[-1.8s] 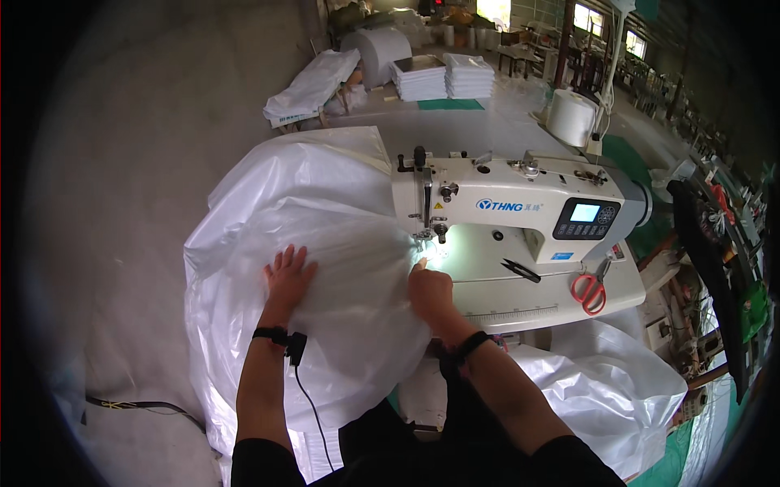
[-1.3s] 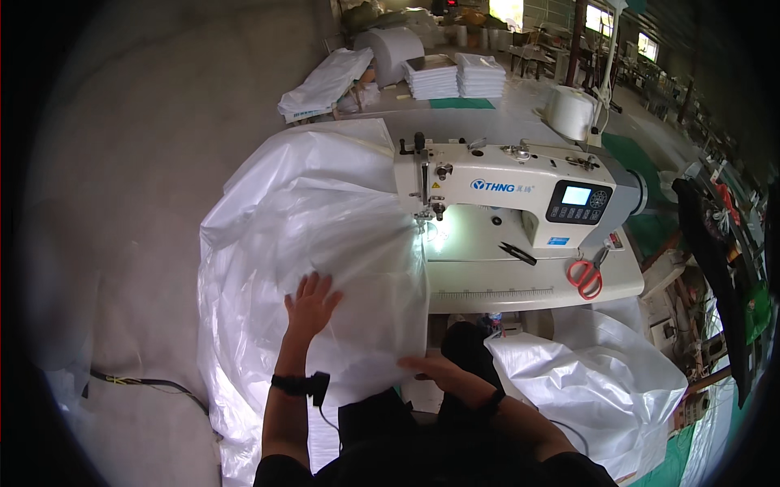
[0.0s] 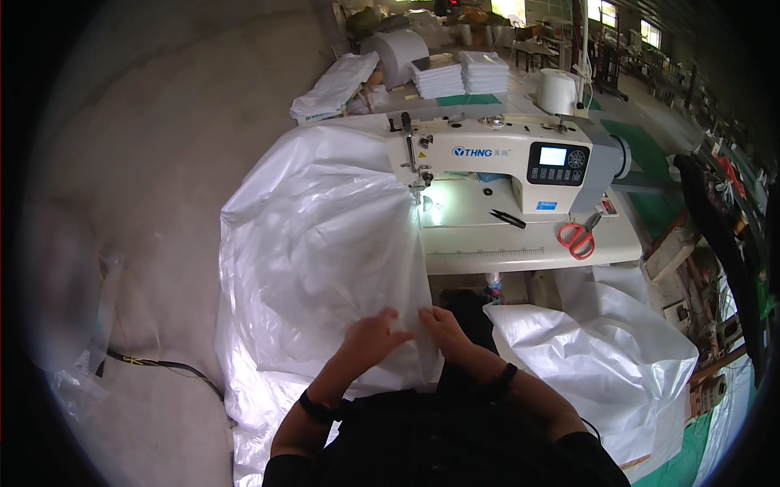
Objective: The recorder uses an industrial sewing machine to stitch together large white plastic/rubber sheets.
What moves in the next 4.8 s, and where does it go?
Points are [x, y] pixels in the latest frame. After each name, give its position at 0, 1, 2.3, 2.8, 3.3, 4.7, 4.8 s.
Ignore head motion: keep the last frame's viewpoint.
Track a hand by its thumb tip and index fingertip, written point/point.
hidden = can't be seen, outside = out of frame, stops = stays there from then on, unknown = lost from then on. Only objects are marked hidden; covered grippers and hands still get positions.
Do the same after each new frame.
large translucent white plastic sheet: [331, 262] [335, 262] [332, 260] [336, 260] [332, 245] [327, 223] [324, 232]
left hand: [407, 330]/[394, 326] [410, 360]/[407, 364] [392, 315]/[386, 309] [418, 353]/[416, 347] [317, 286]/[305, 266] [353, 265]/[349, 250] [369, 318]/[360, 300]
right hand: [421, 311]/[413, 315] [425, 314]/[417, 319] [424, 302]/[417, 307] [426, 310]/[433, 286] [419, 321]/[426, 286] [428, 258]/[426, 259] [420, 279]/[417, 280]

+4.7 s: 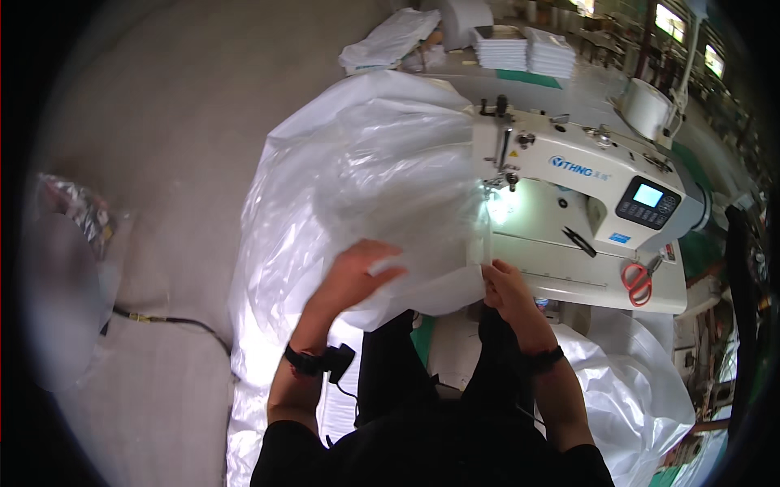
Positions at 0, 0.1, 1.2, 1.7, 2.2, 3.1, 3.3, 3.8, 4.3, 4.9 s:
large translucent white plastic sheet: [372, 207] [368, 219] [354, 249] [385, 232] [396, 226] [390, 231] [403, 246] [410, 254] stops
left hand: [402, 272]/[398, 251] [408, 329]/[399, 304] [403, 304]/[402, 292] [465, 262]/[469, 274] [444, 297]/[440, 294] [414, 265]/[412, 275] [483, 415]/[477, 410] [507, 378]/[521, 353] [493, 350]/[501, 335] [506, 376]/[517, 335]
right hand: [483, 270]/[480, 269] [470, 292]/[465, 290] [495, 321]/[489, 323] [500, 321]/[491, 324] [505, 318]/[493, 316] [513, 322]/[504, 318] [514, 321]/[504, 316] [521, 329]/[509, 320] [521, 327]/[505, 319] [511, 349]/[514, 324]

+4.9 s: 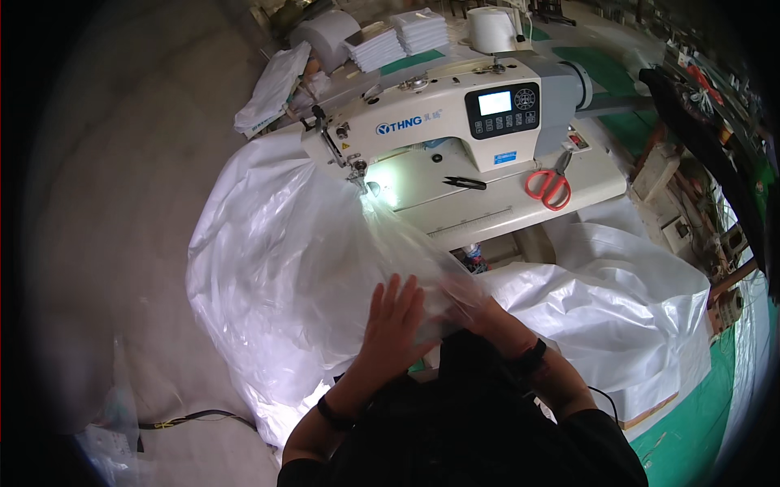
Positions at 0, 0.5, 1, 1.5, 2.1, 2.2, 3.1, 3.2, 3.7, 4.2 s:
large translucent white plastic sheet: [302, 264] [298, 265] [294, 257] [289, 251] [281, 232] [280, 226] [270, 197] [254, 205] [260, 210] [264, 205]
left hand: [437, 334]/[422, 292] [403, 325]/[401, 323] [415, 340]/[416, 325] [264, 367]/[259, 350] [257, 322]/[245, 300] [256, 312]/[243, 289] [265, 246]/[253, 228] [244, 258]/[235, 240] [359, 221]/[363, 215] [362, 218]/[365, 212]
right hand: [440, 308]/[435, 284] [438, 283]/[426, 284] [446, 289]/[438, 280] [411, 326]/[404, 301] [398, 294]/[392, 270] [394, 284]/[389, 263] [381, 213]/[379, 202] [373, 216]/[366, 210] [381, 220]/[375, 215] [378, 203]/[380, 204]

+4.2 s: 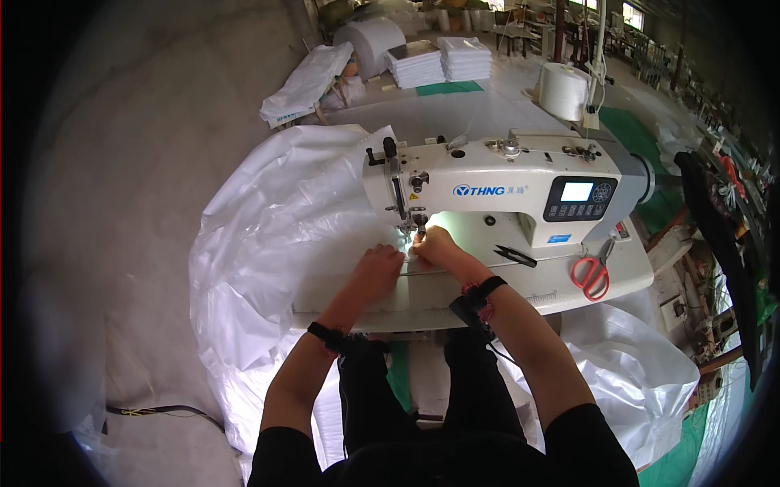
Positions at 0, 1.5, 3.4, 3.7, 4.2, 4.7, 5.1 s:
large translucent white plastic sheet: [290, 225] [282, 227] [317, 309] [309, 314] [305, 318] [299, 309] [300, 304]
left hand: [399, 266]/[403, 261] [395, 243]/[384, 242] [271, 287]/[262, 273] [345, 334]/[339, 331] [421, 384]/[413, 379] [395, 341]/[397, 333] [335, 365]/[334, 357]
right hand: [415, 252]/[416, 252] [423, 244]/[423, 250] [407, 366]/[406, 356] [410, 356]/[408, 356] [417, 332]/[429, 300] [416, 342]/[424, 311] [408, 293]/[409, 273]

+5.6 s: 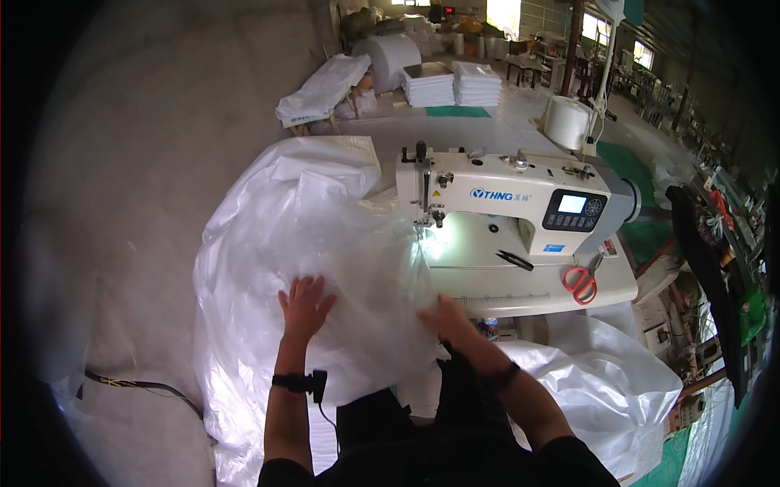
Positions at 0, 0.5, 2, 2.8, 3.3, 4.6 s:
large translucent white plastic sheet: [323, 268] [323, 278] [322, 298] [334, 282] [323, 284] [325, 242]
left hand: [332, 299]/[320, 279] [381, 339]/[379, 332] [349, 330]/[344, 327] [435, 372]/[431, 375] [426, 280]/[435, 270] [333, 251]/[326, 233]
right hand: [420, 315]/[430, 303] [420, 347]/[419, 345] [446, 360]/[434, 360] [430, 315]/[431, 315] [429, 314]/[434, 306] [423, 267]/[425, 247]

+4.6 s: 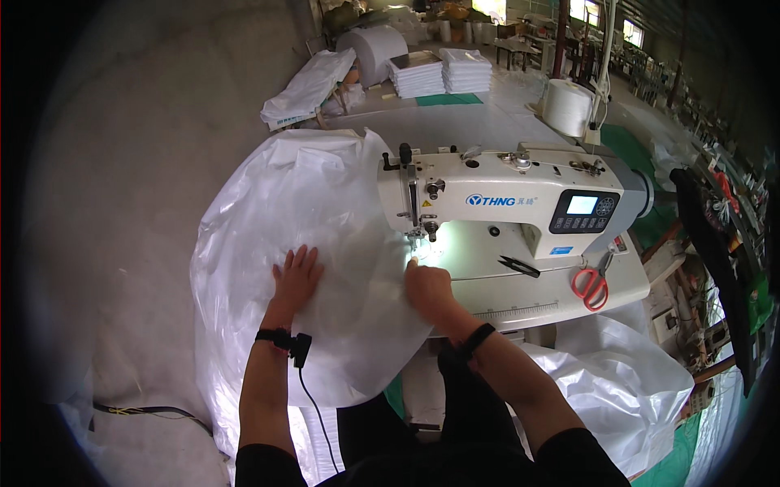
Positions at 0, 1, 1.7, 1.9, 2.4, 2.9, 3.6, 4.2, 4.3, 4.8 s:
large translucent white plastic sheet: [311, 262] [302, 304] [309, 315] [312, 320] [317, 291] [309, 296] [314, 294] [305, 265] [307, 261] [309, 272]
left hand: [320, 270]/[312, 250] [328, 413]/[314, 396] [390, 448]/[386, 447] [413, 448]/[410, 444] [298, 302]/[281, 286] [375, 344]/[368, 337] [363, 318]/[354, 297] [337, 287]/[324, 266] [338, 281]/[325, 261] [346, 300]/[337, 277]
right hand: [417, 281]/[417, 258] [372, 420]/[367, 419] [390, 375]/[387, 369] [411, 374]/[426, 347] [423, 377]/[413, 375] [417, 331]/[421, 324] [418, 341]/[420, 311] [409, 298]/[415, 274] [411, 289]/[417, 266] [418, 341]/[424, 338]

